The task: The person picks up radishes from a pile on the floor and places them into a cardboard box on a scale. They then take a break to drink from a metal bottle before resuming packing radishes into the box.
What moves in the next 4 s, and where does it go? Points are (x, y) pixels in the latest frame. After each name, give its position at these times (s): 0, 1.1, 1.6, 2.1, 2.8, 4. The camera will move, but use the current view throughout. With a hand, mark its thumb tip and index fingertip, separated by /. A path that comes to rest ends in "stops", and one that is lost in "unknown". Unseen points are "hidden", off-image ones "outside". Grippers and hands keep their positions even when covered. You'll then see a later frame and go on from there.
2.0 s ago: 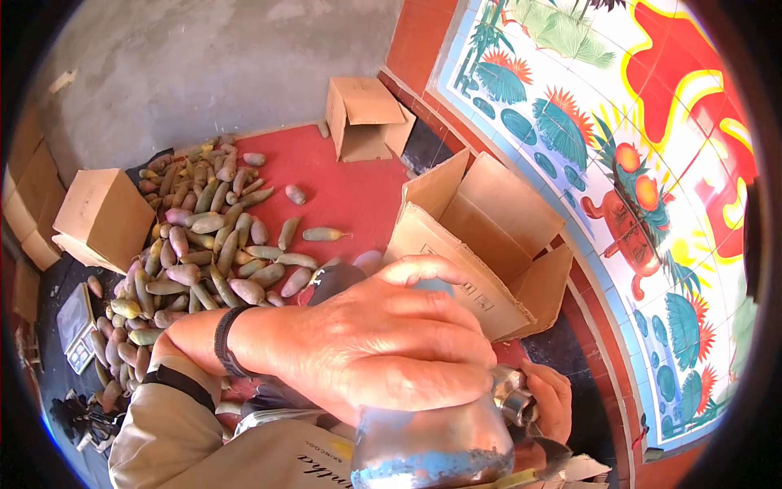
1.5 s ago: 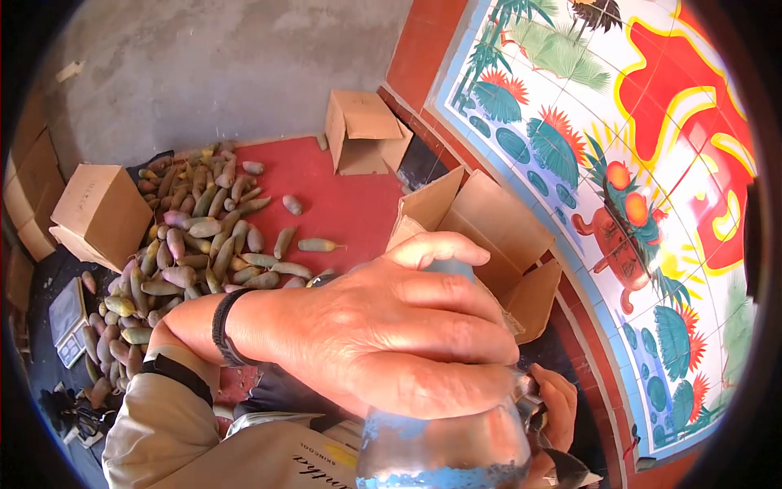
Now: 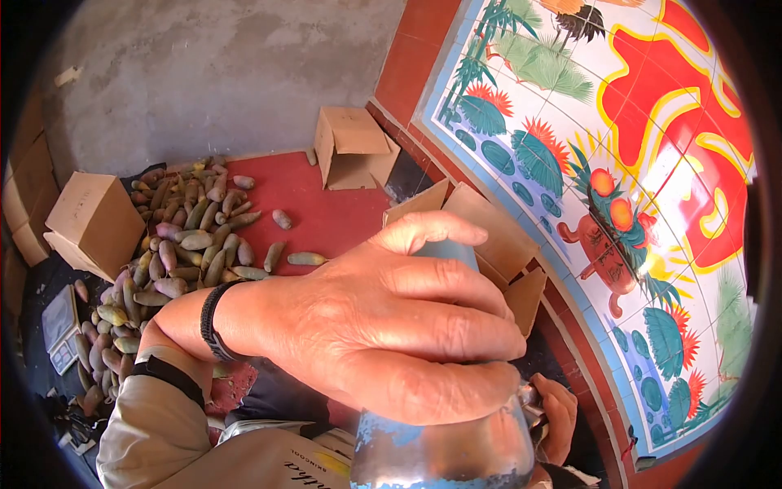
right hand: (512, 419)/(551, 392) (508, 423)/(561, 399) (510, 421)/(565, 399) (509, 434)/(573, 403) (509, 423)/(571, 400) unknown

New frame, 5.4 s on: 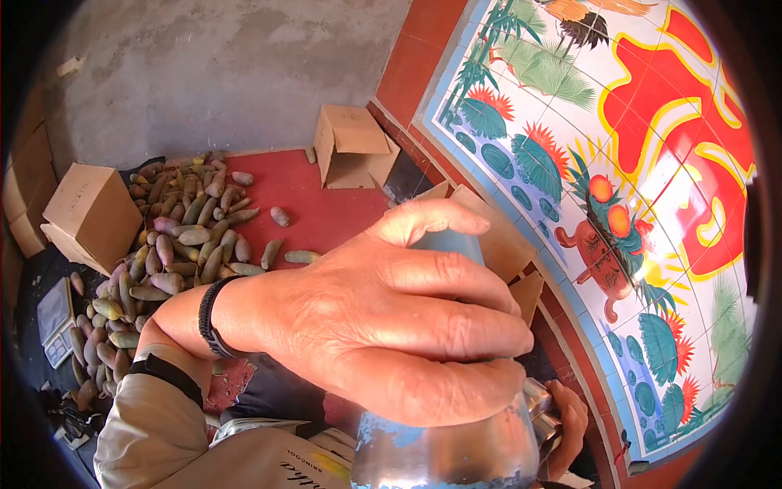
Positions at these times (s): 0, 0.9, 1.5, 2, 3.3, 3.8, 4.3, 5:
blue metal bottle: (445, 438) (446, 431) (411, 360) (384, 372) (387, 358) (381, 363) (382, 367) (379, 369)
steel bottle cap with strap: (544, 411) (541, 409) (517, 407) (438, 360) (419, 345) (413, 357) (413, 363) (407, 365)
left hand: (473, 377)/(477, 386) (472, 368)/(473, 377) (406, 393)/(432, 331) (388, 397)/(407, 366) (396, 383)/(408, 346) (387, 390)/(401, 357) stops
right hand: (500, 449)/(577, 402) (495, 446)/(574, 400) (497, 431)/(561, 371) (428, 380)/(458, 337) (401, 367)/(432, 326) (402, 368)/(430, 331) (402, 372)/(427, 333) (394, 380)/(417, 344)

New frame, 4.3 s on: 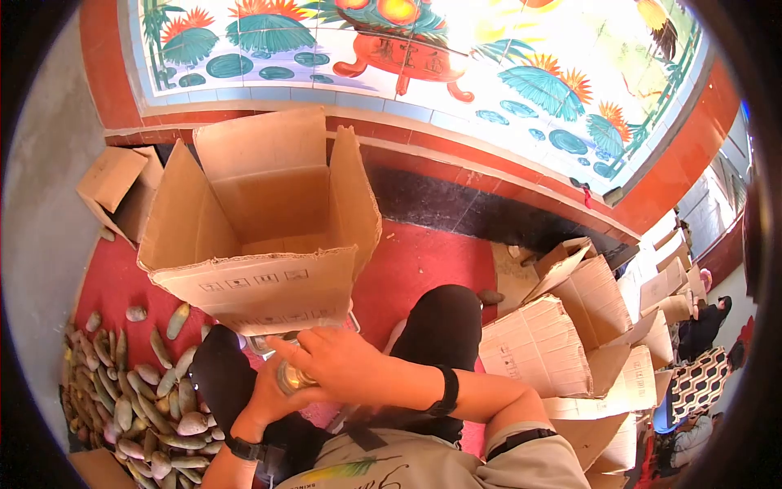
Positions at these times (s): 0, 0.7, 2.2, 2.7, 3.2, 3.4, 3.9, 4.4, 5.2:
blue metal bottle: (292, 380) (292, 384) (308, 388) (424, 307) (494, 231) (474, 254) (467, 281) (477, 236) (481, 236)
steel bottle cap with strap: (297, 373) (295, 379) (319, 389) (460, 278) (511, 206) (486, 239) (479, 262) (486, 226) (495, 225)
left hand: (323, 394)/(304, 354) (321, 398)/(301, 357) (319, 410)/(312, 368) (297, 385)/(278, 346) (221, 356)/(208, 334) (218, 347)/(204, 330) (218, 334)/(204, 319) (166, 382)/(147, 364) (229, 336)/(202, 321)
right hand: (302, 385)/(272, 338) (304, 399)/(278, 357) (346, 382)/(342, 374) (504, 253)/(500, 263) (531, 195)/(527, 202) (498, 235)/(495, 243) (485, 260)/(483, 259) (488, 232)/(486, 230) (476, 245)/(476, 244)

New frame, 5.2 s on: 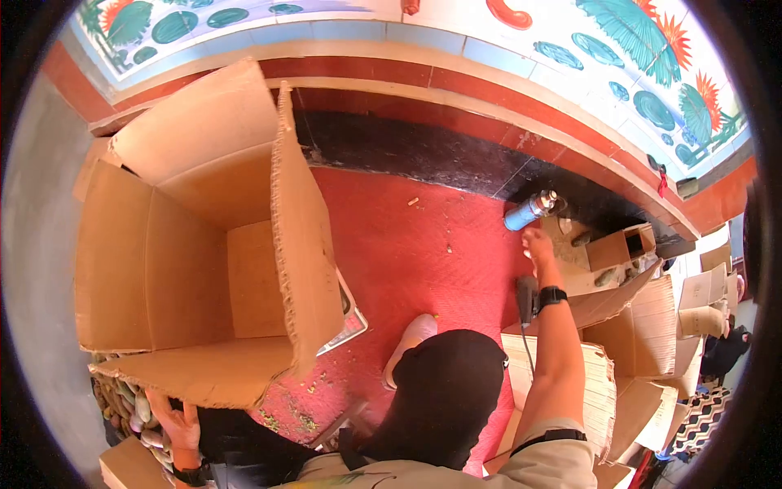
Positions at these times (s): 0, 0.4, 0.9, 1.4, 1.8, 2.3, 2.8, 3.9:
large open cardboard box: (210, 251) (210, 251) (210, 251) (220, 247) (222, 258) (236, 252) (244, 270) (248, 271)
left hand: (190, 393)/(163, 373) (187, 404)/(166, 385) (152, 390)/(121, 369) (145, 360)/(136, 334) (158, 386)/(147, 365) (187, 420)/(164, 398) (207, 443)/(177, 418) (257, 488)/outside
right hand: (522, 232)/(522, 229) (496, 260)/(491, 258) (361, 314)/(337, 278) (330, 297)/(312, 288) (343, 289)/(318, 283) (362, 268)/(347, 250) (367, 261)/(343, 229) (451, 243)/(427, 229)

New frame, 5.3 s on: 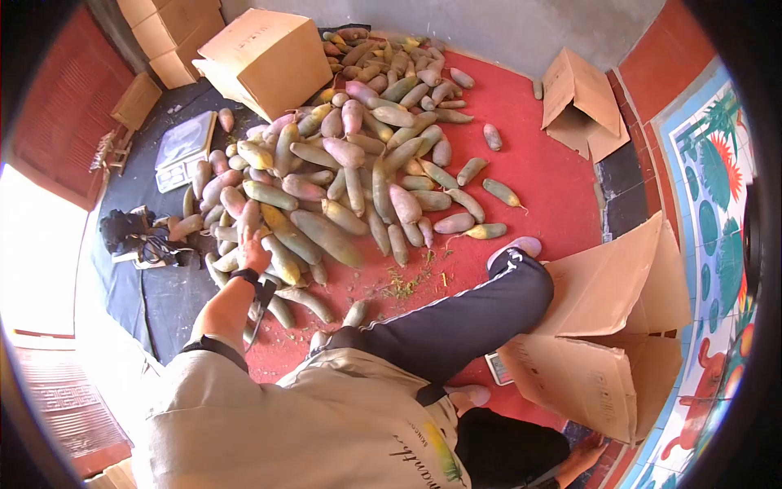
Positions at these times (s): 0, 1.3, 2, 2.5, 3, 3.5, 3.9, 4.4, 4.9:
large open cardboard box: (595, 336) (595, 336) (595, 336) (595, 336) (595, 336) (606, 350) (617, 340) (614, 332) (617, 333)
green radish with yellow end: (282, 262) (282, 262) (294, 252) (469, 180) (722, 364) (705, 380) (666, 358) hidden hidden
left hand: (264, 252)/(259, 230) (298, 293)/(293, 294) (297, 249)/(293, 253) (429, 168)/(422, 174) unknown
right hand: (608, 444)/(604, 431) (606, 442)/(604, 432) (605, 441)/(603, 429) (610, 437)/(609, 422) (616, 421)/(649, 424) (608, 422)/(632, 430) (611, 414)/(626, 426) (612, 408)/(627, 417) (614, 407)/(627, 417)

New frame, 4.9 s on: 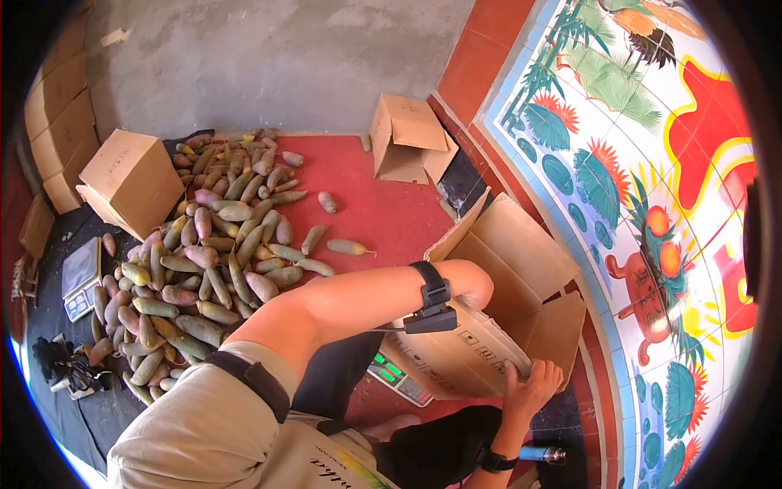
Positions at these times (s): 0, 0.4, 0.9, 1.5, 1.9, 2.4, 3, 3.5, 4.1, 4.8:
large open cardboard box: (495, 308) (495, 307) (493, 309) (497, 307) (485, 306) (487, 301) (473, 313) stops
left hand: (451, 311)/(457, 304) (453, 309)/(459, 302) (454, 316)/(461, 305) (503, 306)/(482, 299) (460, 310)/(452, 296) (473, 320)/(467, 310) (454, 299)/(467, 288) (309, 174)/(321, 165) (236, 346)/(232, 336) (199, 340)/(192, 324)
right hand: (510, 366)/(531, 366) (510, 365)/(531, 363) (511, 366)/(530, 367) (518, 367)/(535, 367) (536, 381)/(563, 368) (523, 416)/(545, 414) (518, 412)/(534, 410) (511, 408)/(526, 403) (514, 407)/(523, 404) (501, 397)/(515, 396)

